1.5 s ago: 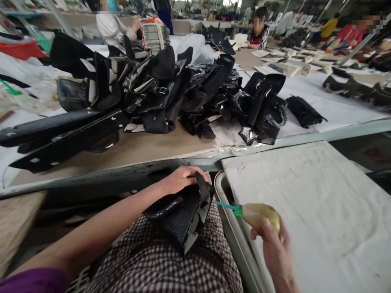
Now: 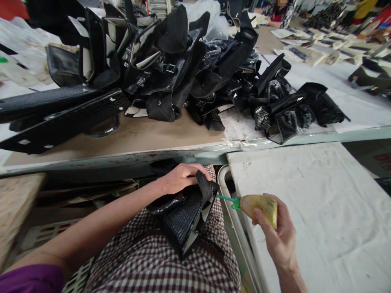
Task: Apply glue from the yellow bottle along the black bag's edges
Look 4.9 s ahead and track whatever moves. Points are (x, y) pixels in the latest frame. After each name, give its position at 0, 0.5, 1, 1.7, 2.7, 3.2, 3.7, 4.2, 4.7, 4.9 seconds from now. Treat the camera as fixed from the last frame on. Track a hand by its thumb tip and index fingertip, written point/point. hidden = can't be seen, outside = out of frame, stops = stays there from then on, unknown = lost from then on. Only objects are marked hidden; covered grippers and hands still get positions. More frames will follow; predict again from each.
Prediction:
yellow glue bottle with green nozzle: (257, 208) (256, 214) (256, 221) (254, 231) (252, 231) (257, 214) (256, 218) (255, 216) (251, 237) (247, 247)

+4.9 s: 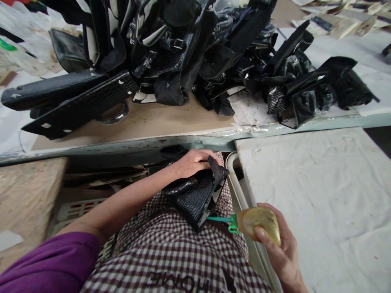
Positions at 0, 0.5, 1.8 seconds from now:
yellow glue bottle with green nozzle: (257, 223) (259, 230) (255, 237)
right hand: (258, 225)/(261, 208) (260, 233)/(264, 215) (256, 241)/(260, 220)

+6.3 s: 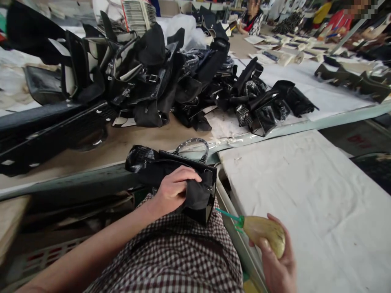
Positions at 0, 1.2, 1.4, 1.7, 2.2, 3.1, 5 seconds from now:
yellow glue bottle with green nozzle: hidden (255, 241) (249, 238) (243, 229) (238, 212) (236, 215) (237, 225)
black textured handbag: (180, 179) (171, 214) (163, 214) (153, 212) (150, 207) stops
left hand: (198, 190)/(196, 194) (184, 233)/(183, 246) (174, 232)/(176, 242) (164, 225)/(166, 229) (163, 220)/(166, 225) stops

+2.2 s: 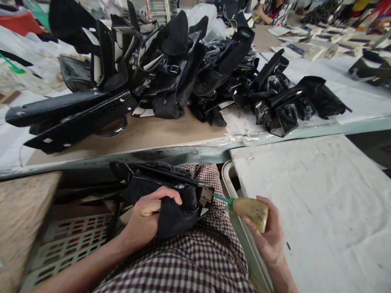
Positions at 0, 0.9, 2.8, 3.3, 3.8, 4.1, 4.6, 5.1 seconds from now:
yellow glue bottle with green nozzle: (249, 211) (247, 213) (247, 224) (246, 226) (246, 227) (246, 228) (244, 231) (262, 229)
black textured handbag: (165, 194) (165, 194) (167, 193) (166, 194) (167, 193) (168, 193) (168, 192) (172, 186)
left hand: (176, 207)/(179, 212) (177, 208)/(180, 213) (177, 206)/(180, 213) (177, 206)/(179, 213) (177, 205)/(179, 213) (177, 204)/(180, 212) (178, 203)/(181, 210) (185, 202)/(190, 204)
right hand: (244, 217)/(257, 201) (245, 215)/(253, 200) (246, 222)/(249, 216) unknown

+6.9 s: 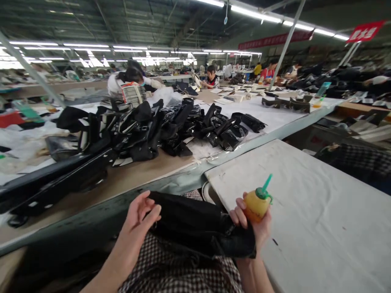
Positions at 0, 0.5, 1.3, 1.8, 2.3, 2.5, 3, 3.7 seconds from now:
yellow glue bottle with green nozzle: (256, 204) (244, 194) (254, 174) (243, 210) (278, 219) (283, 228) (279, 223) (268, 219)
black textured handbag: (199, 227) (197, 226) (178, 192) (171, 204) (201, 203) (205, 209) stops
left hand: (156, 205)/(151, 193) (204, 232)/(204, 218) (184, 174)/(195, 177) (189, 184)/(193, 185) (222, 189)/(225, 190) (225, 190)/(229, 192) stops
right hand: (268, 205)/(246, 196) (255, 189)/(237, 189) (258, 171)/(249, 169) (243, 209)/(245, 196) (283, 214)/(273, 209) (285, 226)/(282, 217) (276, 225)/(283, 209) (266, 226)/(268, 205)

